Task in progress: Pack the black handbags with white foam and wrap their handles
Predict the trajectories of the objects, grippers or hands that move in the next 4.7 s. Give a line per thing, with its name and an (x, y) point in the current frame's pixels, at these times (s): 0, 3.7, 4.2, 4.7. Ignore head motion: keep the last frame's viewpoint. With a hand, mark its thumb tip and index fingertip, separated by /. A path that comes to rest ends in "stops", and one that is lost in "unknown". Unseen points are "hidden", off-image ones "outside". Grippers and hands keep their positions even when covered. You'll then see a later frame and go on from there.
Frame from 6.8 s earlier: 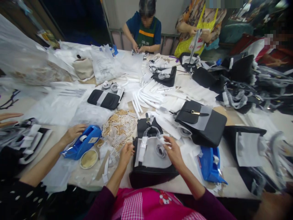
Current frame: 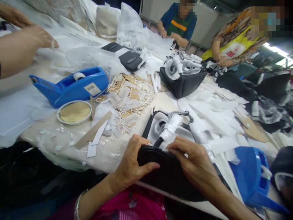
black handbag with wrapped straps: (172, 162) (177, 159) (176, 160) (184, 163)
left hand: (159, 165)/(150, 149) (152, 140)/(144, 143) (144, 142)/(139, 141) (155, 158)/(149, 150)
right hand: (173, 149)/(170, 157) (214, 174)/(214, 176) (251, 200)/(216, 167) (204, 183)/(203, 170)

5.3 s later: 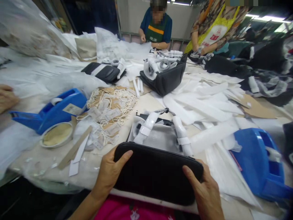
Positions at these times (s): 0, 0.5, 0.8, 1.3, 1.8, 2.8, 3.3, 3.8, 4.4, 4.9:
black handbag with wrapped straps: (158, 162) (158, 165) (155, 163) (154, 164) (155, 168) (155, 166) (157, 165) (156, 160) (154, 146) (154, 151)
left hand: (131, 152)/(129, 151) (132, 151)/(128, 136) (163, 166)/(162, 155) (161, 167)/(164, 152) (161, 166)/(165, 152) (144, 128)/(144, 124) (152, 128)/(156, 117) (154, 156)/(166, 146) (164, 159)/(162, 145) unknown
right hand: (186, 167)/(189, 162) (186, 164)/(188, 159) (185, 164)/(190, 158) (180, 145)/(183, 135) (177, 152)/(171, 136) (156, 157)/(150, 147) (153, 155)/(148, 147) (168, 158)/(161, 155) (171, 112)/(165, 103) (140, 98)/(137, 94)

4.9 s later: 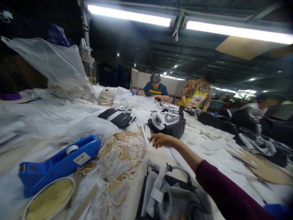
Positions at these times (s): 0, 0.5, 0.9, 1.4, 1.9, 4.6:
white foam roll: (145, 135) (161, 140) outside outside hidden hidden
right hand: (155, 151)/(150, 145) (177, 145)/(173, 143) outside outside outside unknown

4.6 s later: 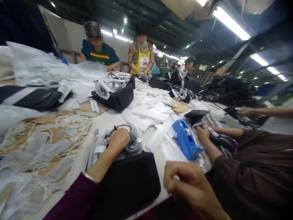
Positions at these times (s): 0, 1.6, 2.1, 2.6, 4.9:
long translucent white wrapping strip: hidden (184, 189) (179, 191) (171, 194) (108, 126)

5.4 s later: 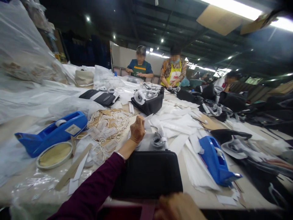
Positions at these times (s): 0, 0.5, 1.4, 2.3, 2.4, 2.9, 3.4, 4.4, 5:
black handbag with wrapped straps: (149, 166) (147, 169) (148, 170) (150, 167) (149, 167) (148, 168) (148, 171) (148, 171) (145, 171)
long translucent white wrapping strip: (147, 125) (153, 124) (146, 153) (146, 162) (146, 161) (147, 155) (147, 170) (145, 210) (145, 173)
left hand: (143, 121)/(144, 120) (146, 131)/(147, 123) (144, 135)/(147, 129) (144, 135)/(147, 129) (144, 134)/(147, 128) (139, 176)/(151, 172) (140, 189)/(151, 181) (143, 197)/(153, 181) (137, 189)/(145, 186)
right hand: (154, 181)/(152, 177) (151, 130)/(149, 133) (147, 155)/(140, 154) (147, 183)/(140, 182) (146, 189)/(140, 186) (143, 198)/(142, 190) outside/(149, 219) outside (147, 167)/(145, 172)

